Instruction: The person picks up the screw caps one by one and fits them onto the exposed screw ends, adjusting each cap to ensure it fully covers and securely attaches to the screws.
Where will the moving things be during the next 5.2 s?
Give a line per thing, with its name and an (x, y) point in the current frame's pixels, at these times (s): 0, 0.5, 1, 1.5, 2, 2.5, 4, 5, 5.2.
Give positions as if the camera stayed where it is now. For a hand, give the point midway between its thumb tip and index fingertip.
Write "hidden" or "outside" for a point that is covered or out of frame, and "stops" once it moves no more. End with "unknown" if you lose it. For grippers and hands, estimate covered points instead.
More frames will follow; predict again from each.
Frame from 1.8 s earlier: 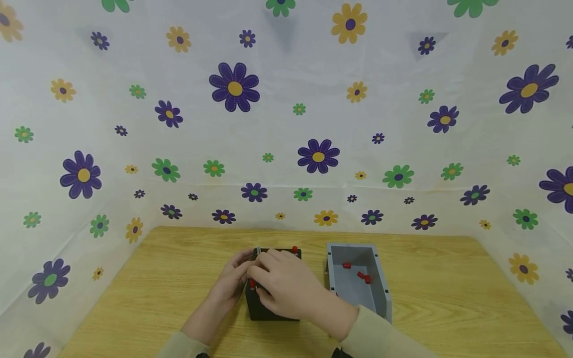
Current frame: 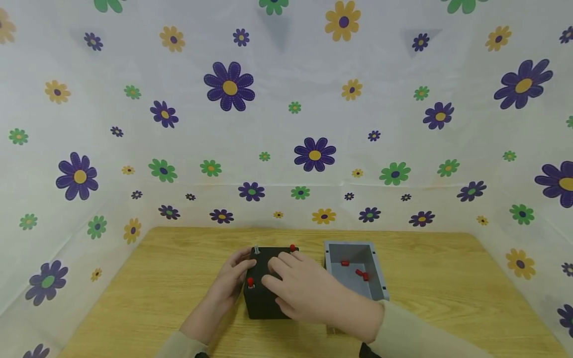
right hand: (264, 283) (271, 283) (282, 281) (294, 278) (304, 277) (311, 273) (329, 280) stops

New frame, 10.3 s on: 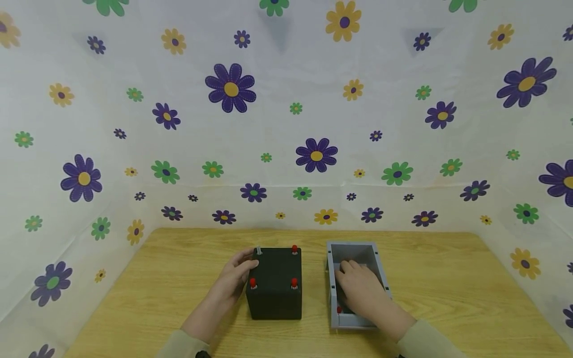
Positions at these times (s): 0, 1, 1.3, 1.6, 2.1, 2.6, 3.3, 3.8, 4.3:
right hand: (328, 278) (328, 277) (329, 277) (329, 277) (331, 275) (330, 271) (329, 266) stops

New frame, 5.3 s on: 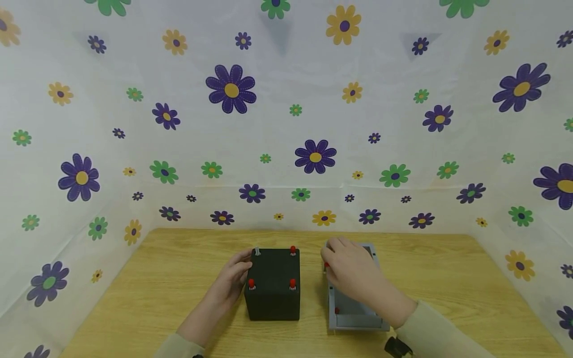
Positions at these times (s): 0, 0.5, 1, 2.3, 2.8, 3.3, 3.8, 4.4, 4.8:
small red screw cap: (327, 266) (324, 264) (319, 265) (305, 262) (302, 259) (297, 255) (291, 252) (287, 251) (285, 248)
right hand: (317, 259) (314, 259) (311, 259) (295, 253) (293, 251) (287, 247) (283, 246) (279, 245) (277, 244)

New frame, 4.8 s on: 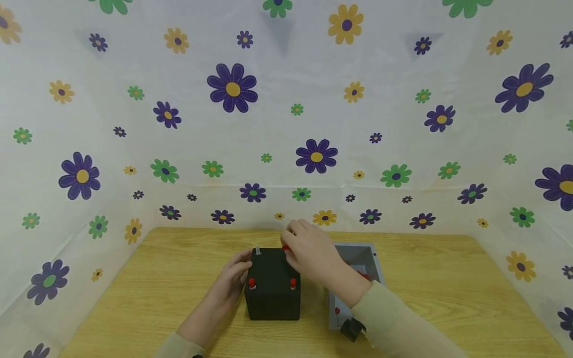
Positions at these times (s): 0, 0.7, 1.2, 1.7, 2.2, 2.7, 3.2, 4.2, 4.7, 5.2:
small red screw cap: (286, 248) (280, 245) (276, 244) (268, 246) (263, 246) (261, 246) stops
right hand: (277, 244) (272, 241) (269, 239) (261, 239) (256, 239) (254, 238) (254, 238) (252, 238) (249, 239) (247, 240)

